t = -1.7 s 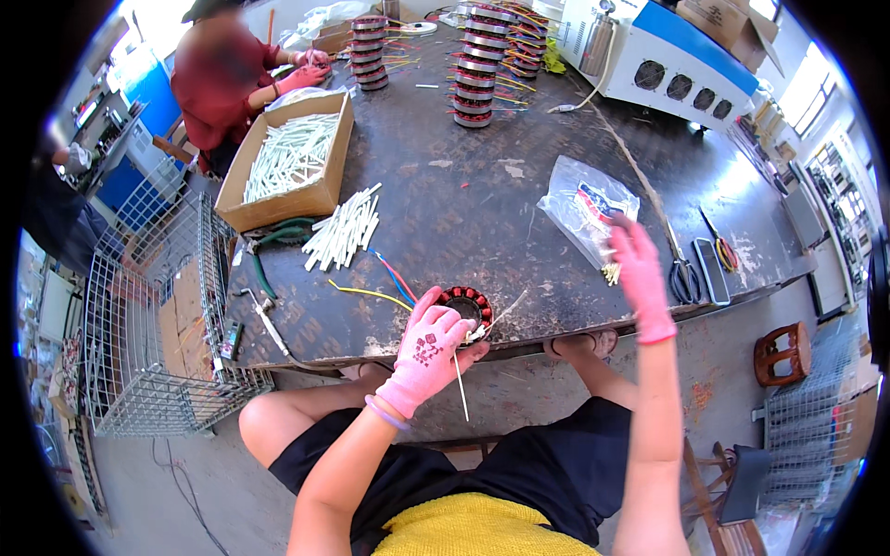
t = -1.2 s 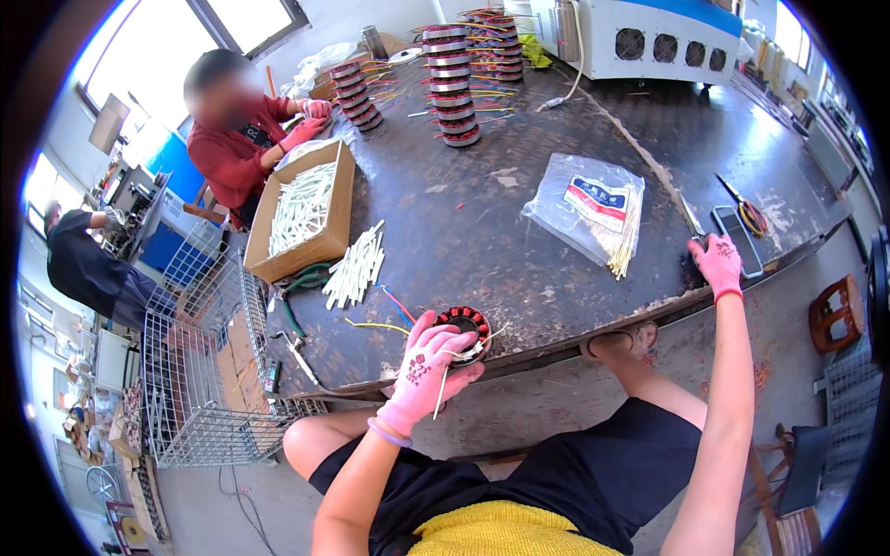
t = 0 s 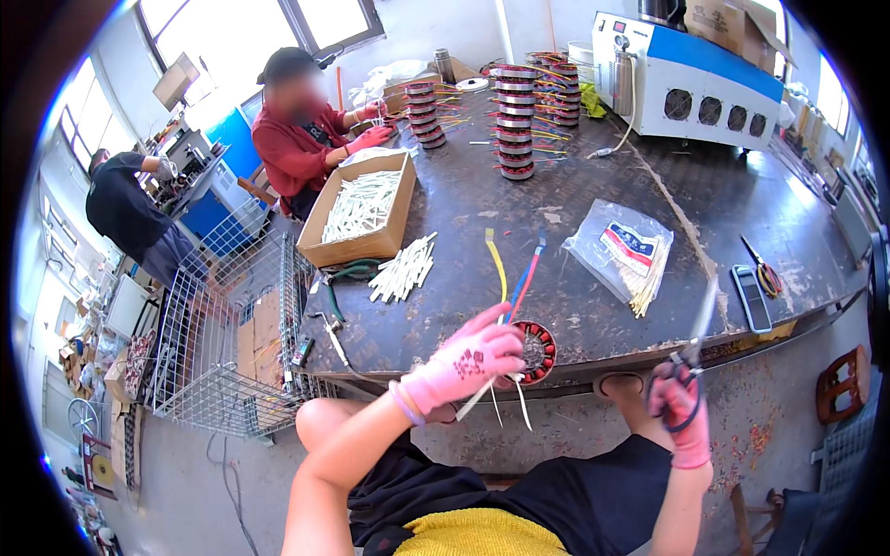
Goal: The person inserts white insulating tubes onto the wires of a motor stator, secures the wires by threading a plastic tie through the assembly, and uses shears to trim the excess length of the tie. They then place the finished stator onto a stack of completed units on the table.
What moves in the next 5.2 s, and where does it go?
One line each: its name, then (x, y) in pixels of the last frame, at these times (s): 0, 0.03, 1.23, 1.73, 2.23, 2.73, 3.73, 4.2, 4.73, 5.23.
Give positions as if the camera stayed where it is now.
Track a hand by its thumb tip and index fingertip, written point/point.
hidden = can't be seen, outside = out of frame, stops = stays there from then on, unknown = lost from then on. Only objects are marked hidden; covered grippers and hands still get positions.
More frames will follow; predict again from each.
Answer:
red-wound stator with white sleeved leads: (526, 352) (525, 349) (507, 337) stops
large dark-handled shears: (690, 359) (677, 363) (498, 394) (496, 406) (484, 387) (477, 384) (477, 367) (483, 372) (475, 381) (474, 379)
bunch of plastic tie tails: (496, 406) (492, 396) (445, 336) (435, 331) (440, 324) (437, 323) (442, 308) (435, 309) stops
left hand: (500, 387)/(522, 368) (496, 381)/(519, 363) (452, 340)/(464, 348) (446, 331)/(455, 334) (450, 317)/(459, 320) (448, 316)/(458, 320) (456, 302)/(469, 310) (443, 300)/(457, 307) (431, 297)/(450, 304) (433, 297)/(453, 305)
right hand: (665, 380)/(660, 377) (650, 388)/(645, 381) (502, 402)/(487, 425) (498, 412)/(481, 436) (490, 389)/(461, 417) (483, 388)/(456, 413) (498, 359)/(447, 390) (504, 368)/(459, 402) (498, 380)/(447, 413) (495, 377)/(446, 408)

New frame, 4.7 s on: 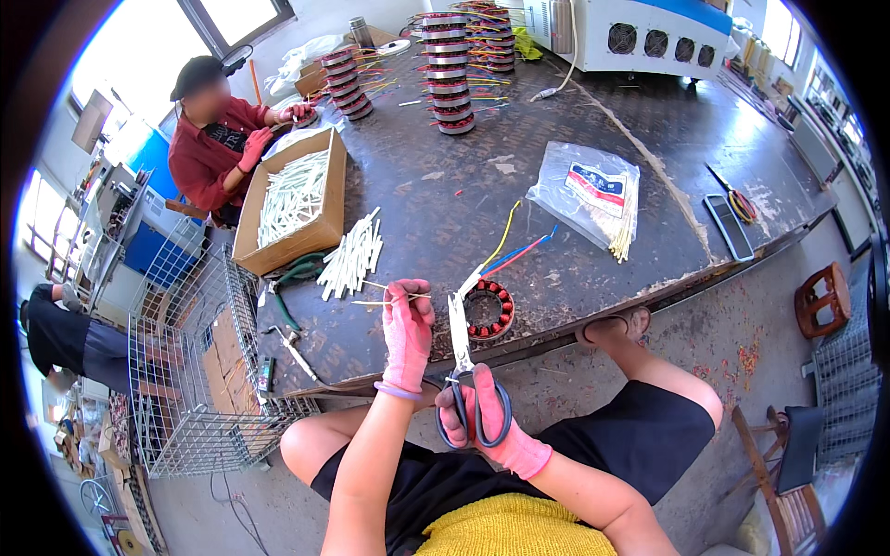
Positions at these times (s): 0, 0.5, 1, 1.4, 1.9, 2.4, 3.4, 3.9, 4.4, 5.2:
red-wound stator with white sleeved leads: (485, 310) (485, 310) (485, 310) (485, 310) (485, 310) (485, 310) (485, 310) (489, 311) (305, 382) (237, 374)
large dark-handled shears: (463, 370) (460, 367) (459, 367) (457, 364) (455, 354) (459, 354) (683, 230) stops
bunch of plastic tie tails: (392, 296) (394, 296) (394, 297) (394, 296) (394, 297) (395, 295) (220, 318) hidden hidden hidden
left hand: (390, 282)/(413, 284) (393, 281)/(417, 285) (397, 283)/(418, 288) (397, 283)/(419, 287) (395, 282)/(423, 287) (398, 281)/(423, 285) (226, 310)/(233, 313) (266, 320)/(257, 308) (360, 400)/(358, 384) (247, 363)/(229, 362)
right hand: (487, 361)/(439, 406) (482, 357)/(435, 401) (478, 364)/(438, 401) (479, 354)/(428, 394) (474, 341)/(426, 382) (476, 348)/(441, 388) (642, 250)/(640, 252) (520, 293)/(533, 281) (383, 342)/(374, 309) (404, 366)/(390, 344)

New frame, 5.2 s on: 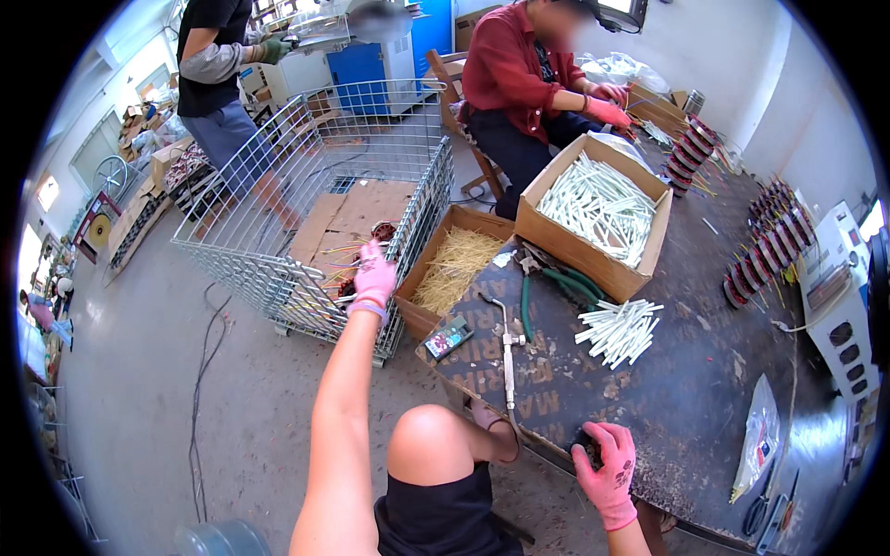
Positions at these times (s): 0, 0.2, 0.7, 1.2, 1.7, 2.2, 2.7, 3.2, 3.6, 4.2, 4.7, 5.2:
short stack of red-wound stators: (783, 242) (783, 242) (783, 242) (783, 242) (779, 227) (777, 238) (775, 239) (786, 237) (784, 250) (712, 342) (690, 351) (702, 346)
red-wound stator with coloured leads: (800, 227) (800, 227) (800, 227) (800, 227) (793, 214) (791, 224) (789, 224) (802, 224) (800, 239) (732, 330) (710, 343) (725, 339)
left hand: (383, 261)/(364, 240) (521, 300)/(515, 252) (658, 381)/(672, 327) (708, 310)/(701, 266) (747, 222)/(754, 213) (756, 244)/(748, 224) (752, 244)/(751, 219) (762, 242)/(763, 222) (763, 251)/(761, 229) (686, 360)/(688, 333) (663, 372)/(659, 347) (682, 386)/(674, 341)
right hand: (572, 450)/(585, 427) (585, 445)/(595, 421) (756, 345)/(735, 339) (779, 243)/(788, 258) (783, 230)/(785, 244) (766, 250)/(774, 256) (761, 250)/(775, 242) (775, 251)/(785, 233) (773, 262)/(782, 244) (688, 371)/(704, 331) (671, 380)/(684, 349) (697, 357)/(702, 344)

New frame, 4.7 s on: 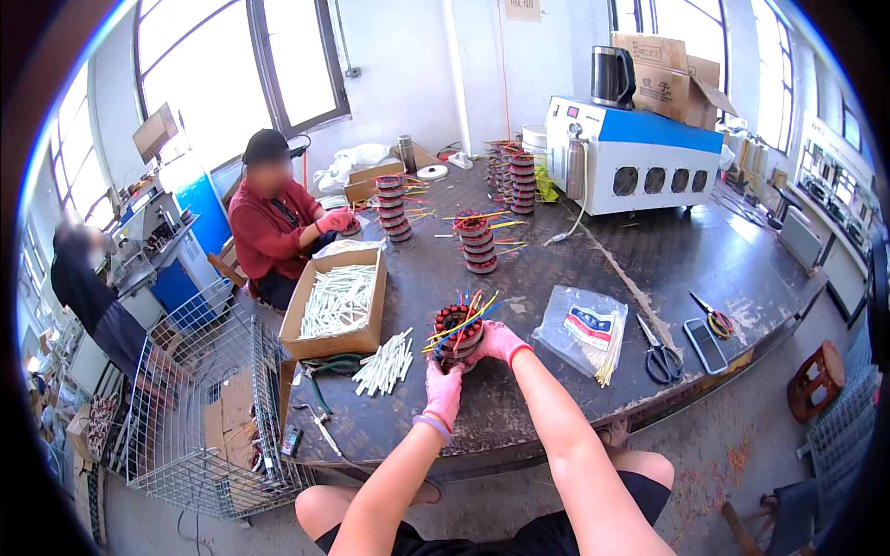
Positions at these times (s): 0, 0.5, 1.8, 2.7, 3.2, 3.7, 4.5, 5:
red-wound stator with coloured leads: (456, 322) (469, 309) (449, 414) (460, 417) (459, 417) (456, 427) (454, 417) (448, 418)
left hand: (459, 365)/(445, 353) (477, 361)/(450, 340) (406, 413)/(394, 391) (451, 423)/(447, 409) (452, 432)/(453, 421) (440, 431)/(438, 421) (472, 452)/(469, 435) (470, 449)/(464, 435)
right hand: (467, 365)/(464, 338) (483, 332)/(483, 321) (468, 406)/(483, 403) (450, 409)/(466, 393) (448, 404)/(453, 394) (439, 398)/(442, 392) (479, 410)/(476, 406) (466, 432)/(463, 426)

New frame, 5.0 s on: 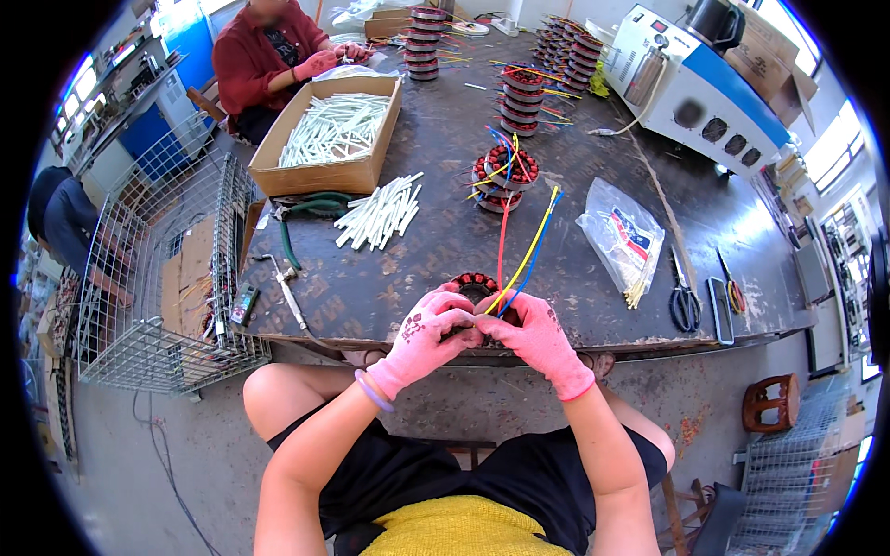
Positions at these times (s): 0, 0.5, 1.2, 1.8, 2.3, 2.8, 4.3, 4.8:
left hand: (476, 342)/(473, 322) (474, 329)/(470, 313) (481, 331)/(471, 318) (493, 330)/(481, 316) (491, 337)/(489, 320) (506, 332)/(504, 320) (532, 347)/(539, 330) (532, 343)/(539, 326)
right hand: (482, 321)/(479, 312) (479, 315)/(474, 305) (486, 314)/(488, 307) (499, 306)/(490, 294) (506, 301)/(492, 293) (633, 173)/(619, 155) (325, 165)/(342, 154) (333, 147)/(342, 146)

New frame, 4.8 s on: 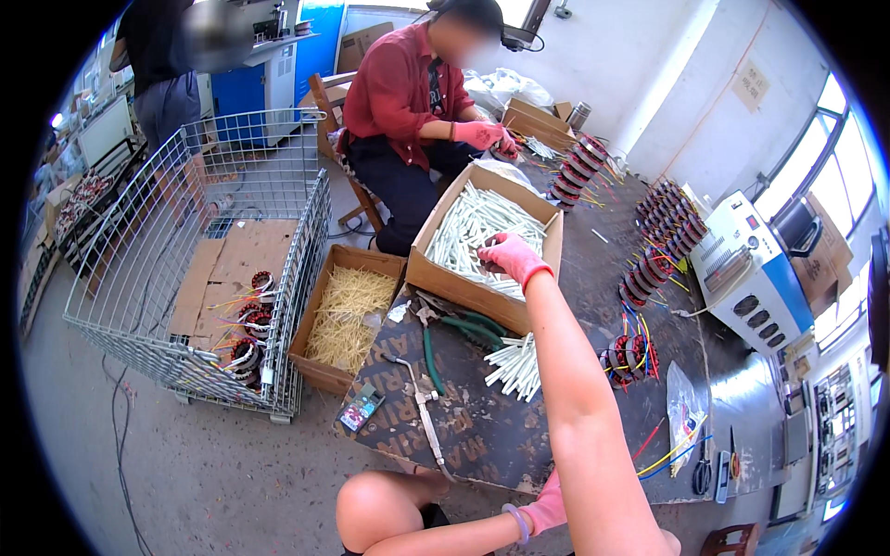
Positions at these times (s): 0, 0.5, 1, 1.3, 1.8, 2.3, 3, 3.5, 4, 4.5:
red-wound stator with coloured leads: hidden hidden hidden hidden (587, 466) (565, 457) (598, 475) (599, 475) (604, 476) (605, 482)
few white insulating tubes: hidden hidden hidden (483, 235) (586, 191) (655, 446) (632, 451) (643, 451) (701, 433) (709, 425)
left hand: (595, 492)/(597, 476) (585, 501)/(588, 486) (581, 504)/(585, 488) (593, 497)/(596, 476) (596, 486)/(597, 478) (568, 472)/(565, 465) (604, 474)/(612, 463) (612, 459)/(621, 437) (623, 457)/(629, 445) (628, 457)/(629, 457)
right hand: (472, 250)/(478, 250) (452, 262)/(469, 254) (454, 260)/(468, 255) (478, 237)/(487, 237) (569, 196)/(570, 200) (649, 440)/(650, 440) (624, 449)/(619, 447) (634, 452)/(628, 450) (697, 426)/(684, 420) (706, 417)/(691, 413)

